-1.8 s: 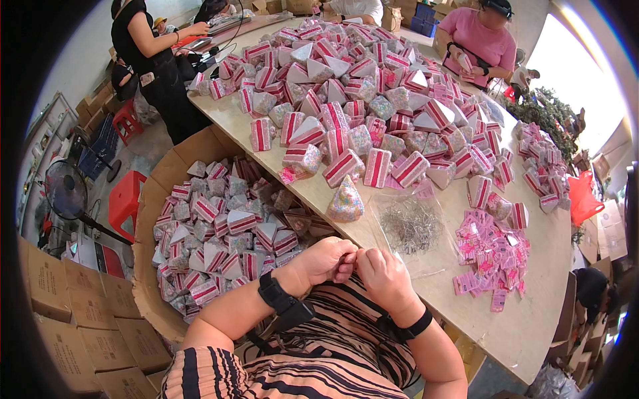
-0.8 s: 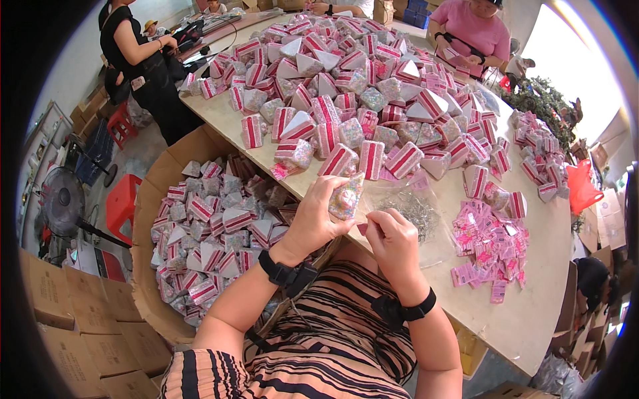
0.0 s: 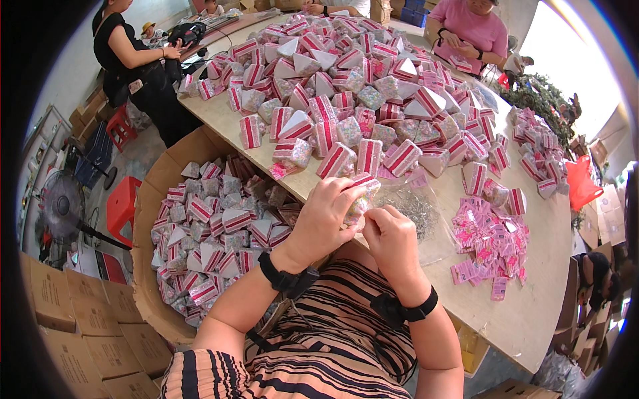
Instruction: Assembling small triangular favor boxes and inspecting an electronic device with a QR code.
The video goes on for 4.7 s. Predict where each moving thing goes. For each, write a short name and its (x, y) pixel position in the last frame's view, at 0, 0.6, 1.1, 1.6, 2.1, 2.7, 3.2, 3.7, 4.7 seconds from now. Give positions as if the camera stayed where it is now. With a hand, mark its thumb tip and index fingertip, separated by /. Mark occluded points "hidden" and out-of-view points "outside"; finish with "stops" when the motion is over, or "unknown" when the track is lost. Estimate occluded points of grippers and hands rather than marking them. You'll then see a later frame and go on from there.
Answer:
glittery pink-striped cake-slice favor: (357, 198) (376, 206) (466, 185) (474, 181) stops
left hand: (353, 221)/(361, 186) (367, 235)/(381, 197) (367, 233)/(371, 207) (382, 237)/(388, 218) (401, 229)/(406, 210) (420, 225)/(420, 222) (417, 257)/(422, 243) (419, 263)/(423, 253) (455, 283)/(457, 276)
right hand: (367, 221)/(370, 217) (383, 223)/(388, 220) (494, 169)/(495, 161) (416, 222)/(417, 219) (437, 226)/(437, 223) (433, 226)/(433, 221) (500, 261)/(500, 260) (483, 277)/(484, 276) (465, 281)/(462, 280)

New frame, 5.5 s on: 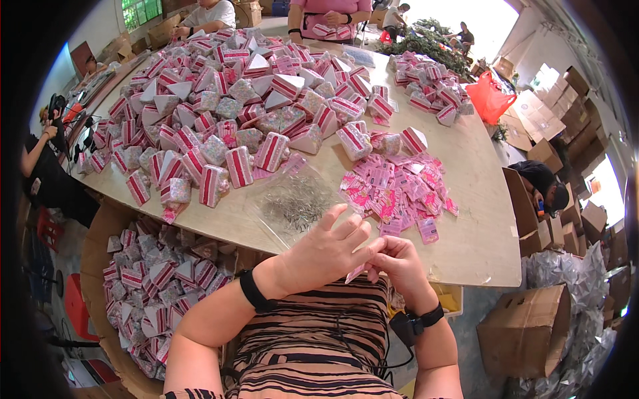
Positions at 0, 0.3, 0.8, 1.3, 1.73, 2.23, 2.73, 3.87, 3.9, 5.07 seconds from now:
small pink paper tag: (355, 272) (360, 269) (361, 260) (360, 253) (359, 247) (357, 240) (320, 241) (220, 229) (220, 228) (226, 223)
left hand: (361, 256)/(372, 241) (353, 260)/(360, 241) (354, 268)/(354, 258) (363, 255)/(361, 258) (289, 250)/(292, 249) (166, 329)/(152, 318) (168, 303)/(154, 291) (167, 235)/(187, 226) (166, 235)/(186, 226) (167, 236)/(182, 232)
right hand: (372, 253)/(369, 252) (365, 256)/(372, 252) (369, 256)/(375, 252) (373, 259)/(367, 251) (375, 257)/(370, 255) (361, 253)/(358, 251) (330, 258)/(324, 256) (214, 255)/(211, 252) (214, 254)/(212, 251) (220, 257)/(215, 252)

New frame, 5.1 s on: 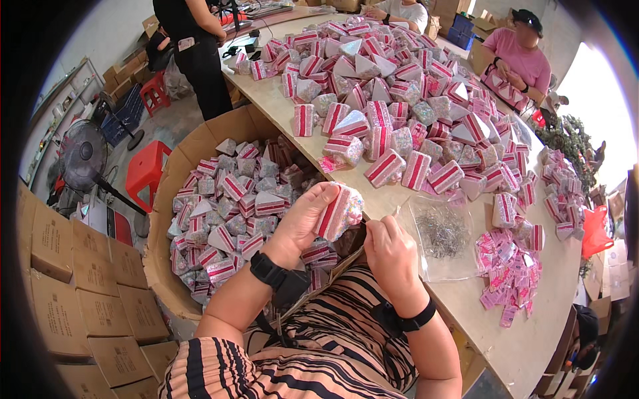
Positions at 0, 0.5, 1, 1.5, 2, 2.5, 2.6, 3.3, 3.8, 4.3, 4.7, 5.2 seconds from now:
small pink paper tag: (396, 211) (399, 209) (370, 246) hidden hidden hidden hidden hidden hidden hidden hidden hidden
glittery pink-striped cake-slice favor: (339, 211) (339, 212) (341, 214) (381, 216) hidden hidden hidden hidden hidden hidden hidden hidden
left hand: (333, 184)/(343, 189) (337, 186)/(345, 188) (339, 189)/(347, 191) (329, 184)/(344, 186) (113, 178)/(115, 184) (50, 118)/(47, 122) (73, 101)/(70, 102) (199, 152)/(190, 139) (202, 166)/(198, 162) (217, 172)/(211, 163) (229, 173)/(223, 163) (243, 177)/(237, 167)
right hand: (369, 234)/(371, 228) (369, 235)/(370, 228) (374, 236)/(376, 226) (419, 221)/(422, 213) (538, 178)/(541, 164) (490, 132)/(484, 113) (466, 123)/(458, 102) (281, 181)/(272, 152) (133, 305)/(96, 332) outside/(132, 391) outside unknown

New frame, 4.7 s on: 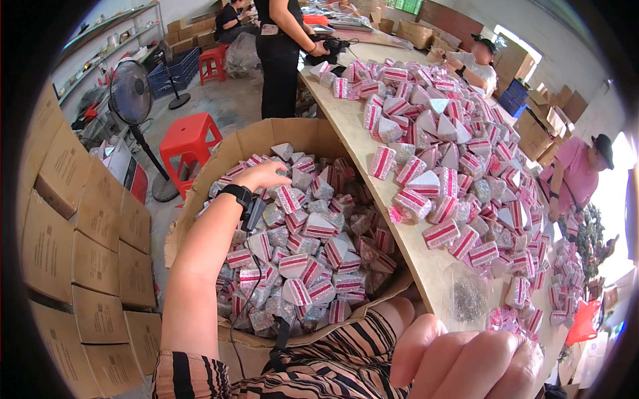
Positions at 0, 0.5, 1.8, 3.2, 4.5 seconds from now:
left hand: (289, 184)/(282, 170) (302, 193)/(295, 179) (317, 237)/(312, 223) (305, 251)/(298, 222) (356, 111)/(318, 93)

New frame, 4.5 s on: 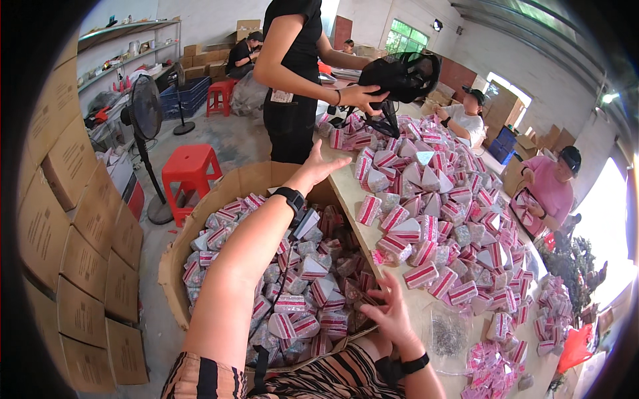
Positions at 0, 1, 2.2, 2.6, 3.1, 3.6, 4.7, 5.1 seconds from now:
black mesh cap with camera: (409, 76) (410, 112) (375, 286) (292, 293) (275, 300) (286, 311) (366, 290) (353, 282)
black electronic device with pouch and cables: (381, 115) (381, 115) (364, 166) (345, 210) (318, 193) (324, 202) (291, 233) (291, 234)
left hand: (349, 160)/(316, 140) (326, 141)/(332, 161) (335, 172)/(373, 169) (315, 189)/(363, 195) (335, 177)/(367, 193) (367, 192)/(376, 194) (299, 220)/(301, 213) (298, 218)/(294, 216)
right hand: (360, 310)/(383, 271) (441, 105)/(447, 97) (423, 340)/(455, 332) outside/(359, 388) (339, 393)/(337, 381) (351, 384)/(336, 370) (402, 307)/(399, 295) (411, 301)/(401, 287)

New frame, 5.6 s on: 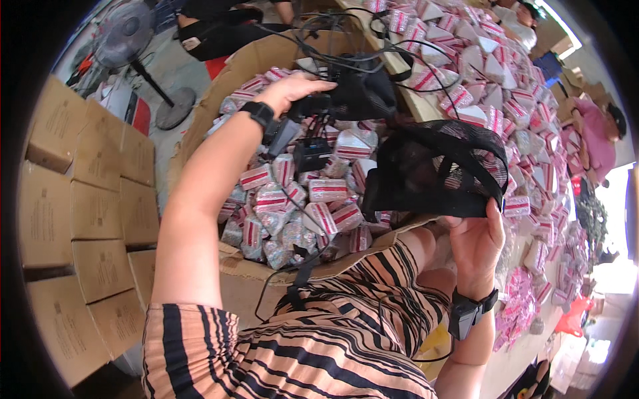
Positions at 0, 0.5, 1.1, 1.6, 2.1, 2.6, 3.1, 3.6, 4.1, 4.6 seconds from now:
black mesh cap with camera: (441, 170) (436, 257) (424, 257) (438, 258) (408, 268) stops
black electronic device with pouch and cables: (347, 100) (351, 102) (342, 109) (343, 101) (350, 98) (353, 91) (357, 87) (384, 82) (365, 108) (356, 111)
left hand: (336, 85)/(330, 91) (335, 87)/(331, 88) (321, 87)/(325, 90) (317, 82)/(322, 94) (314, 96)/(325, 96) (326, 121)/(337, 115) (300, 102)/(316, 87) (237, 78)/(240, 60) (361, 125)/(352, 100) (349, 122)/(334, 93)
right hand: (498, 204)/(483, 177) (497, 263)/(492, 252) (450, 281)/(449, 247) (370, 305)/(383, 293) (378, 261)/(380, 239) (337, 106)/(376, 92) (368, 95)/(378, 96) (433, 83)/(436, 68) (401, 105)/(399, 87) (377, 113)/(378, 105)

